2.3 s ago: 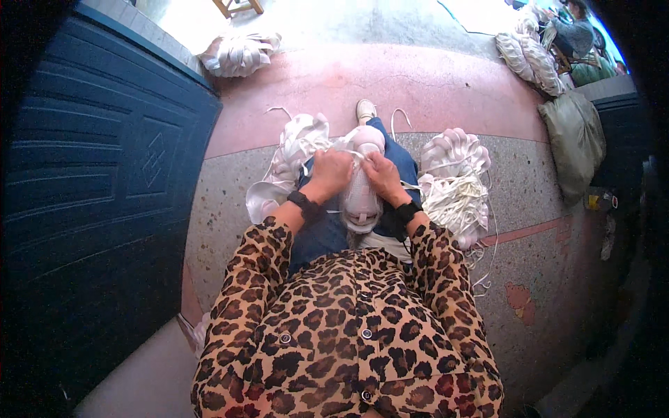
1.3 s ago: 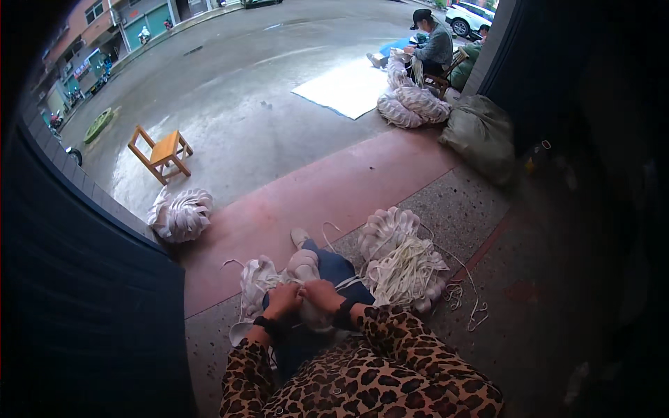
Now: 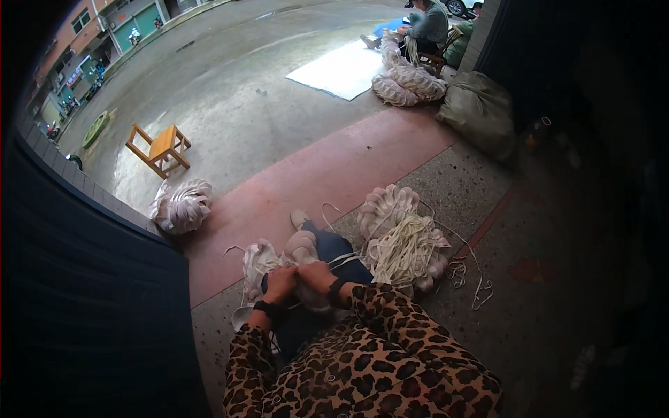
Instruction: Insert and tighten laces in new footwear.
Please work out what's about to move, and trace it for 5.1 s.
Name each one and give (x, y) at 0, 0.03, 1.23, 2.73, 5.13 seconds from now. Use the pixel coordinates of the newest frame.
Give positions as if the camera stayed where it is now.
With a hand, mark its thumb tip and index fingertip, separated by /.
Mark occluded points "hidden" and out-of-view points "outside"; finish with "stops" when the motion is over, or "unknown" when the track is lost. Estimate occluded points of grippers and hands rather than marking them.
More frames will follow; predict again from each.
white flat shoelace: (298, 265) (299, 265) (316, 277) (310, 269) (396, 219)
left hand: (296, 276)/(297, 272) (295, 277)/(296, 273) (358, 302)/(367, 297) (299, 267)/(294, 262) (295, 259)/(295, 255)
right hand: (304, 274)/(304, 273) (303, 274)/(304, 274) (346, 261)/(345, 267) (325, 270)/(319, 274) unknown

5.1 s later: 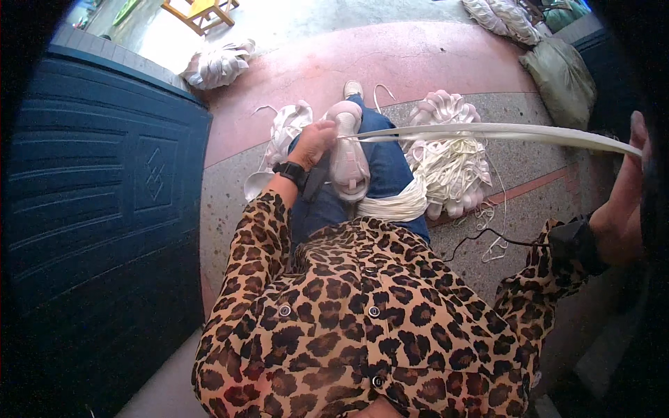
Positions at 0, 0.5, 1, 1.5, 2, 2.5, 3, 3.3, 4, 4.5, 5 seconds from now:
white flat shoelace: (470, 130) (477, 125) (419, 69) (342, 137) (346, 138) (344, 143) (348, 141) (351, 141) (348, 144) (354, 142) (501, 115)
left hand: (335, 131)/(336, 126) (331, 125)/(329, 126) (389, 128)/(389, 112) (114, 159)/(119, 159) (328, 147)/(328, 148) (327, 152)/(327, 156) (331, 155)/(328, 156) (339, 156)/(335, 152) (332, 149)/(333, 144) (362, 129)/(360, 114) (359, 129)/(356, 119)

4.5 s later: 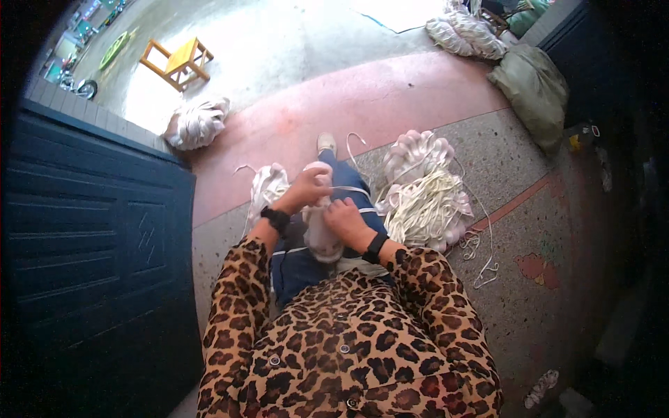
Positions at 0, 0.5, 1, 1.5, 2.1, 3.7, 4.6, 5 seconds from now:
white flat shoelace: (325, 203) (435, 180) (316, 203) (314, 206) (311, 206) (398, 202) (310, 210) (319, 211)
left hand: (330, 193)/(328, 177) (329, 190)/(327, 180) (309, 219)/(299, 206) (308, 220)/(307, 211) (306, 218)/(307, 208) (345, 221)/(347, 210) (127, 196)/(132, 191) (301, 223)/(305, 227)
right hand: (331, 220)/(329, 214) (547, 143)/(548, 138) (332, 196)/(332, 199) (317, 214)/(322, 212) (313, 214)/(316, 214) (608, 139)/(598, 147) (471, 170)/(466, 170) (343, 217)/(344, 216)

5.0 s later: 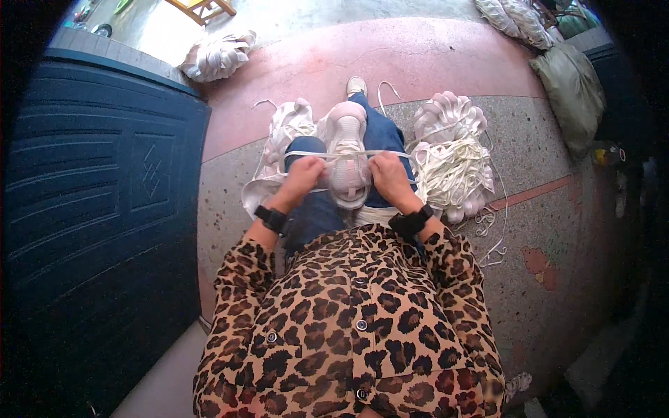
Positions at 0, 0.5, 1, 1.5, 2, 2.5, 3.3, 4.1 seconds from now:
white flat shoelace: (346, 155) (346, 154) (347, 153) (348, 152) (349, 151) (348, 150) (357, 139) (350, 147)
left hand: (324, 164)/(328, 171) (326, 167)/(326, 167) (323, 156)/(321, 157) (324, 155)/(323, 156) (334, 164)/(328, 162) (333, 166)/(333, 163) (363, 130)/(363, 120) (329, 150)/(331, 140)
right hand: (372, 166)/(373, 165) (366, 165)/(367, 162) (367, 161)/(370, 158) (367, 161)/(372, 158) (363, 166)/(372, 163) (366, 170)/(368, 161) (370, 156)/(367, 154) (342, 163)/(341, 160)

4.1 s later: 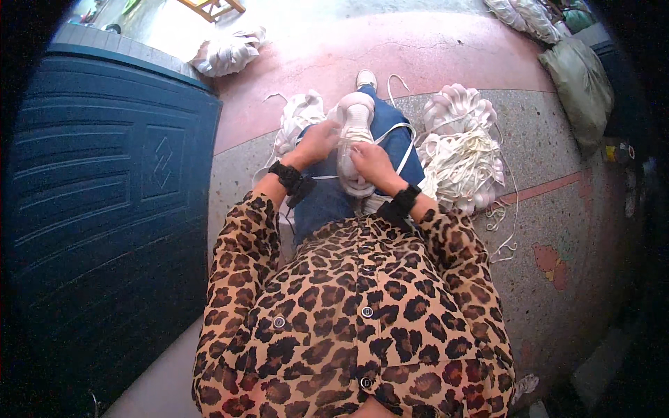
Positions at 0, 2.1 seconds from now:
white flat shoelace: (359, 137) (342, 139)
left hand: (338, 140)/(339, 131) (289, 129)/(293, 132)
right hand: (350, 153)/(350, 149) (377, 160)/(382, 158)

